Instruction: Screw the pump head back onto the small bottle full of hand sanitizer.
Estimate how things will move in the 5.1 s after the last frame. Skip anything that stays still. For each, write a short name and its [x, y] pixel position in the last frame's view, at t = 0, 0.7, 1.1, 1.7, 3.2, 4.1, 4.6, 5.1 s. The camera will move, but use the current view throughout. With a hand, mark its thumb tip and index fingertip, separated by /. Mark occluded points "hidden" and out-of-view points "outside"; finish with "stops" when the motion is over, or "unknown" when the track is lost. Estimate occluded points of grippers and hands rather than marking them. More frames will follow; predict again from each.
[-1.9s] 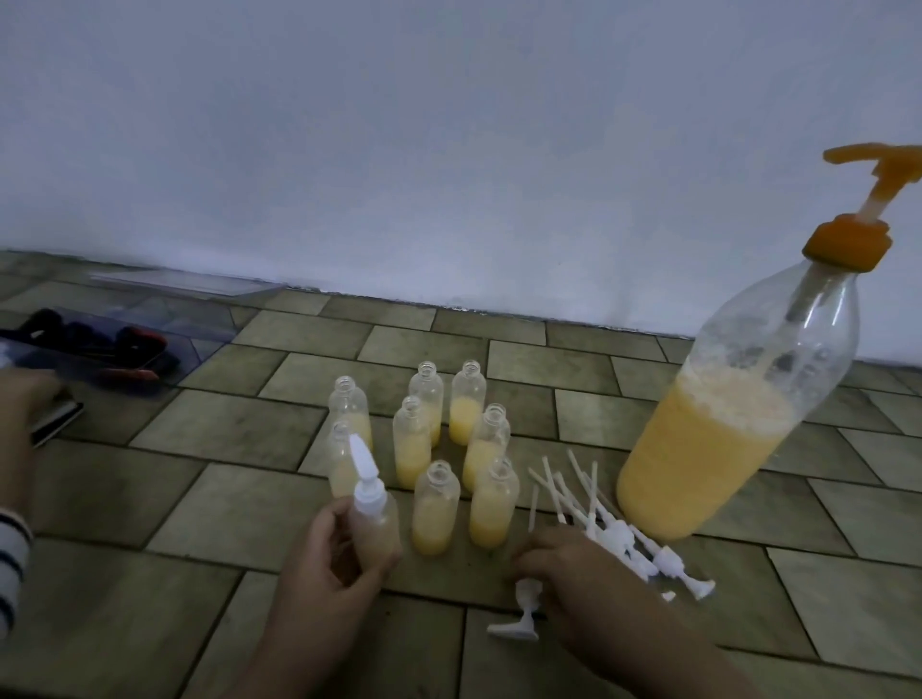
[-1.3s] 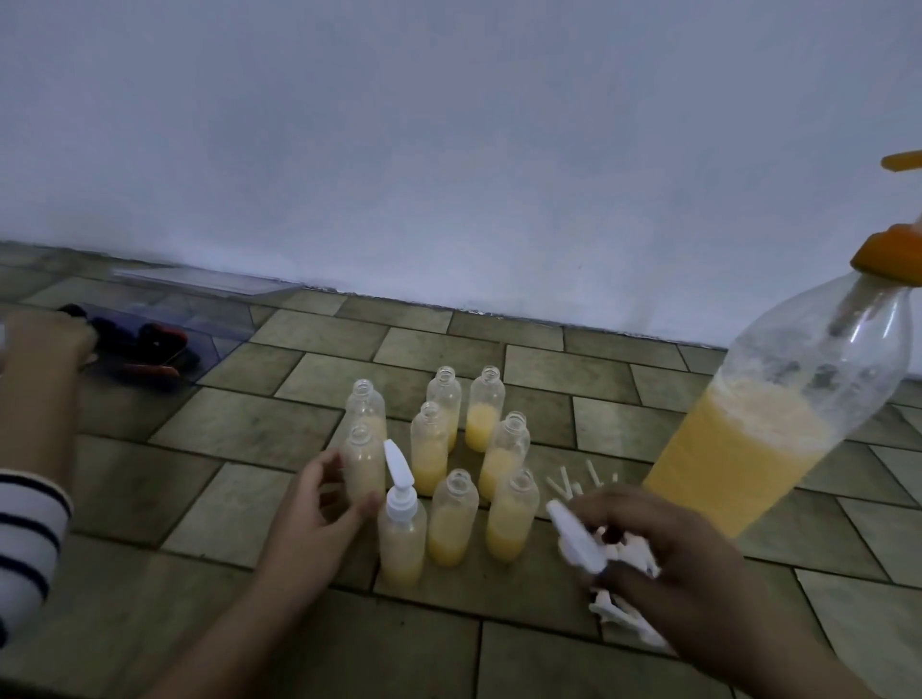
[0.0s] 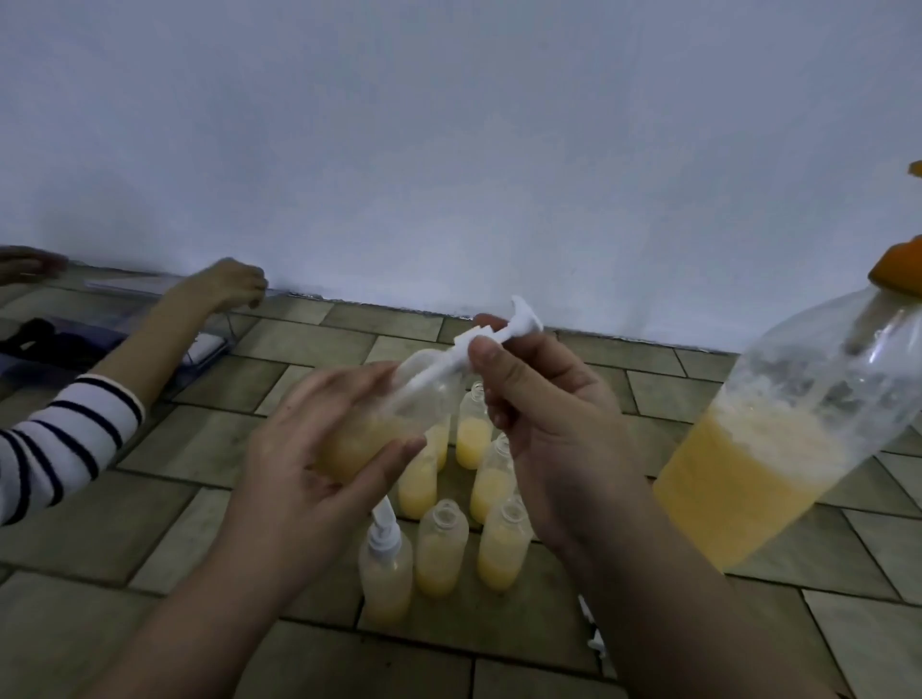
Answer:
small clear bottle of yellow sanitizer: [386, 421] [432, 409] [439, 398] [462, 352] [327, 510] [361, 522] stops
small clear bottle of yellow sanitizer: [351, 435] [351, 435] [351, 435] [351, 435] [351, 435] [351, 435] [351, 433] [322, 383]
white pump head: [478, 343] [522, 344] [529, 328] [552, 303] [326, 463] [379, 463] stops
white pump head: hidden hidden hidden hidden hidden hidden [599, 586] [718, 407]
left hand: [415, 439]/[405, 364] [460, 431]/[453, 362] [482, 420]/[460, 348] [476, 376]/[447, 299] [367, 526]/[330, 479] [305, 511]/[310, 477] [349, 472]/[350, 431] [336, 391]/[320, 358]
right hand: [485, 359]/[471, 340] [503, 330]/[526, 325] [546, 323]/[516, 300] [534, 291]/[536, 299] [636, 578]/[583, 568] [610, 684]/[586, 663] [609, 582]/[574, 565] [726, 434]/[734, 397]

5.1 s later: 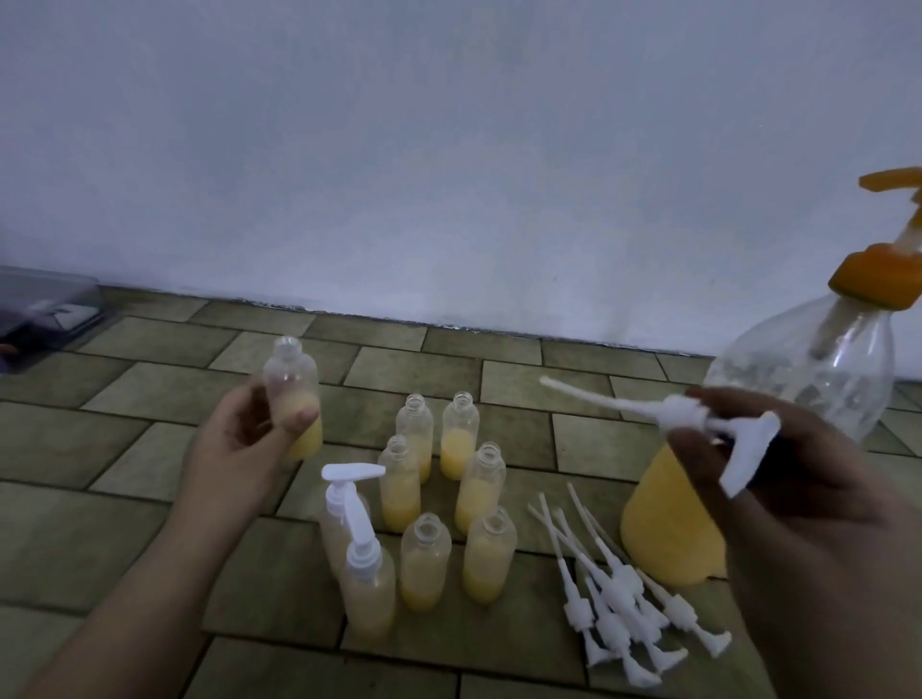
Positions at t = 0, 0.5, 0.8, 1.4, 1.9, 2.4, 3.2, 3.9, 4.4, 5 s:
small clear bottle of yellow sanitizer: [294, 399] [355, 389] [366, 399] [457, 436] [485, 470] [477, 472] [478, 512] [479, 522] [482, 531] [264, 341]
white pump head: [683, 417] [669, 361] [717, 351] [551, 356] [553, 378] [530, 368] [525, 382] [535, 385] [536, 394] [177, 213]
left hand: [311, 406]/[295, 373] [387, 427]/[379, 355] [403, 436]/[395, 353] [502, 483]/[494, 376] [512, 511]/[525, 431] [528, 477]/[520, 435] [516, 509]/[525, 474] [514, 512]/[532, 491] [520, 560]/[529, 514] [275, 347]/[272, 272]
right hand: [690, 444]/[699, 405] [711, 390]/[684, 346] [762, 369]/[731, 334] [546, 351]/[535, 363] [545, 389]/[551, 382] [562, 348]/[534, 370] [528, 380]/[526, 404] [557, 386]/[518, 364] [559, 410]/[511, 374] [809, 443]/[705, 334]

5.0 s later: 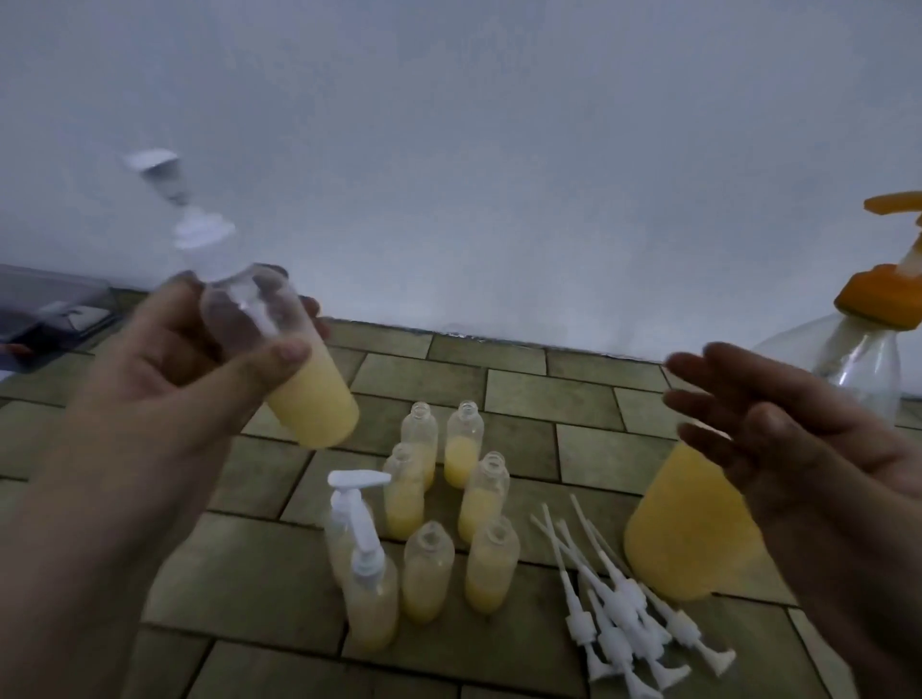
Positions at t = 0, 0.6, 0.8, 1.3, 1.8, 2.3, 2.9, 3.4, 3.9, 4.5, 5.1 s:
small clear bottle of yellow sanitizer: [277, 353] [321, 482] [330, 478] [330, 468] stops
small clear bottle of yellow sanitizer: [419, 435] [419, 435] [419, 435] [419, 435] [419, 435] [424, 448] hidden hidden hidden [471, 499] [448, 481]
white pump head: [199, 231] [319, 434] [330, 439] [326, 431] stops
white pump head: hidden hidden hidden hidden hidden [611, 611] hidden hidden hidden [518, 381] [494, 368]
left hand: [289, 361]/[285, 285] [334, 480]/[339, 444] [341, 492]/[347, 452] [299, 415]/[316, 400] [422, 426]/[435, 393] [435, 454]/[440, 421] unknown
right hand: [811, 466]/[709, 354] [782, 664]/[700, 537] [752, 659]/[677, 540] [740, 651]/[670, 546] [644, 601]/[643, 580] [594, 692]/[602, 640] unknown

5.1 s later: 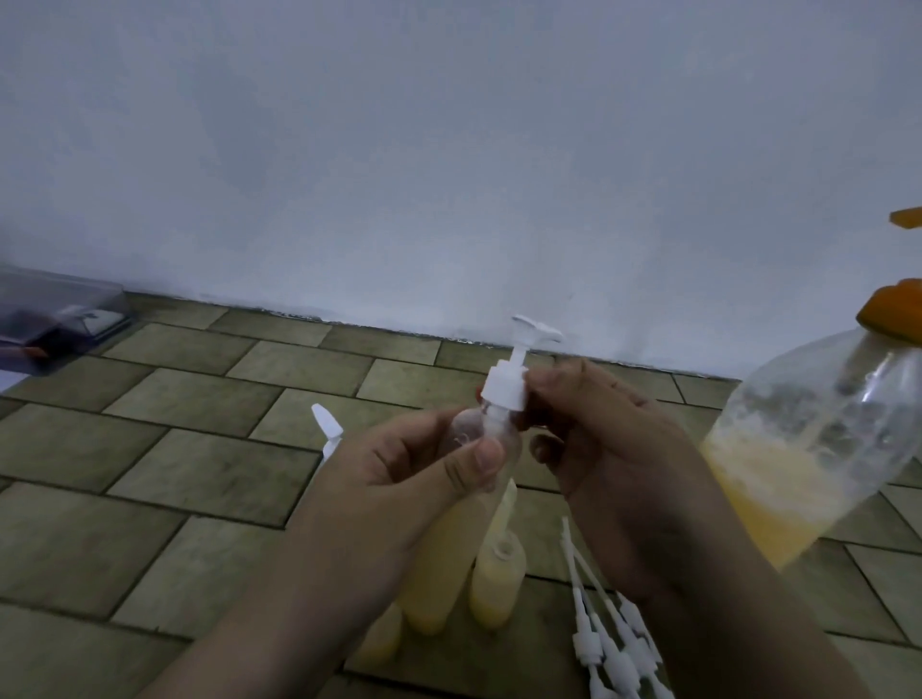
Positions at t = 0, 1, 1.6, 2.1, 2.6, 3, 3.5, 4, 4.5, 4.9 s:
small clear bottle of yellow sanitizer: [461, 519] [478, 558] [494, 535] [425, 352] [433, 426] [408, 442] [401, 457] stops
small clear bottle of yellow sanitizer: [411, 503] [411, 503] [411, 503] [411, 503] [411, 503] [411, 503] [411, 503] [410, 512] [429, 459] [427, 408]
white pump head: hidden hidden hidden [447, 273] [439, 358] [432, 388] [416, 397] [392, 410] stops
white pump head: hidden hidden hidden hidden hidden hidden hidden hidden [652, 582] [708, 523]
left hand: [517, 459]/[523, 420] [520, 482]/[548, 480] [584, 523]/[573, 450] [468, 328]/[449, 290] [447, 403]/[445, 384] [422, 415]/[417, 399] [447, 413]/[430, 379] [433, 508]/[417, 477] [437, 449]/[434, 414] [443, 408]/[419, 373]
right hand: [524, 387]/[516, 397] [508, 432]/[510, 386] [572, 427]/[537, 388] [750, 551]/[676, 397] [762, 664]/[689, 531] [652, 595]/[654, 565] outside/[578, 660] [602, 602]/[601, 551] [626, 590]/[644, 577] [678, 541]/[705, 500]

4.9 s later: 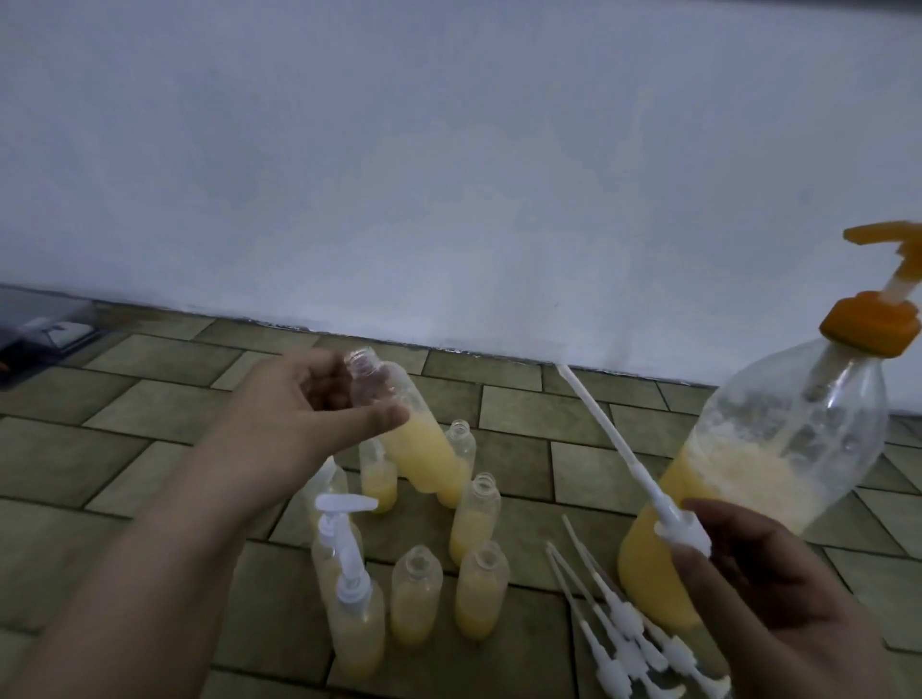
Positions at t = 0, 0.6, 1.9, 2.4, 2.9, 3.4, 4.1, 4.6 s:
small clear bottle of yellow sanitizer: [403, 421] [420, 452] [470, 551] [484, 565] [484, 566] [494, 577] [461, 512] [471, 481]
white pump head: [680, 530] [717, 509] [530, 422] [547, 434] [546, 438] [558, 447] [538, 440] [548, 433]
left hand: [422, 420]/[400, 386] [470, 475]/[466, 380] [519, 503]/[541, 486] [537, 505]/[555, 503] [526, 501]/[556, 500] [534, 507]/[564, 513] [544, 513]/[544, 449] [551, 512]/[548, 421]
right hand: [653, 549]/[677, 507] [607, 511]/[577, 454] [567, 440]/[532, 376] [599, 440]/[524, 395] [590, 461]/[526, 411] [609, 481]/[534, 404] [500, 483]/[553, 493] [537, 475]/[528, 398]

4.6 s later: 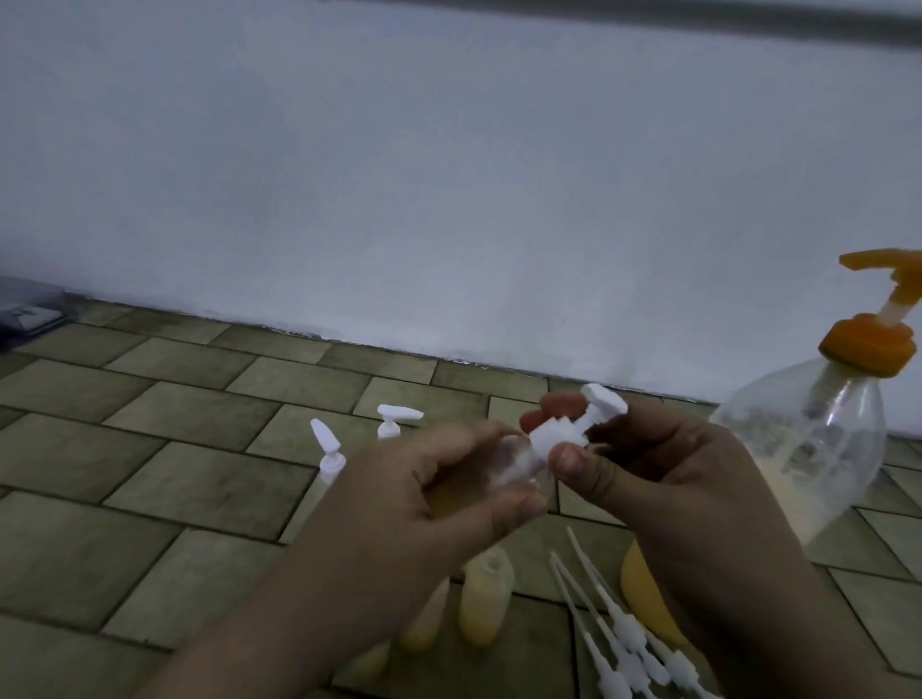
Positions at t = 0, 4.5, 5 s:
small clear bottle of yellow sanitizer: [487, 478] [388, 524] [388, 524]
white pump head: [559, 437] [393, 497] [393, 497]

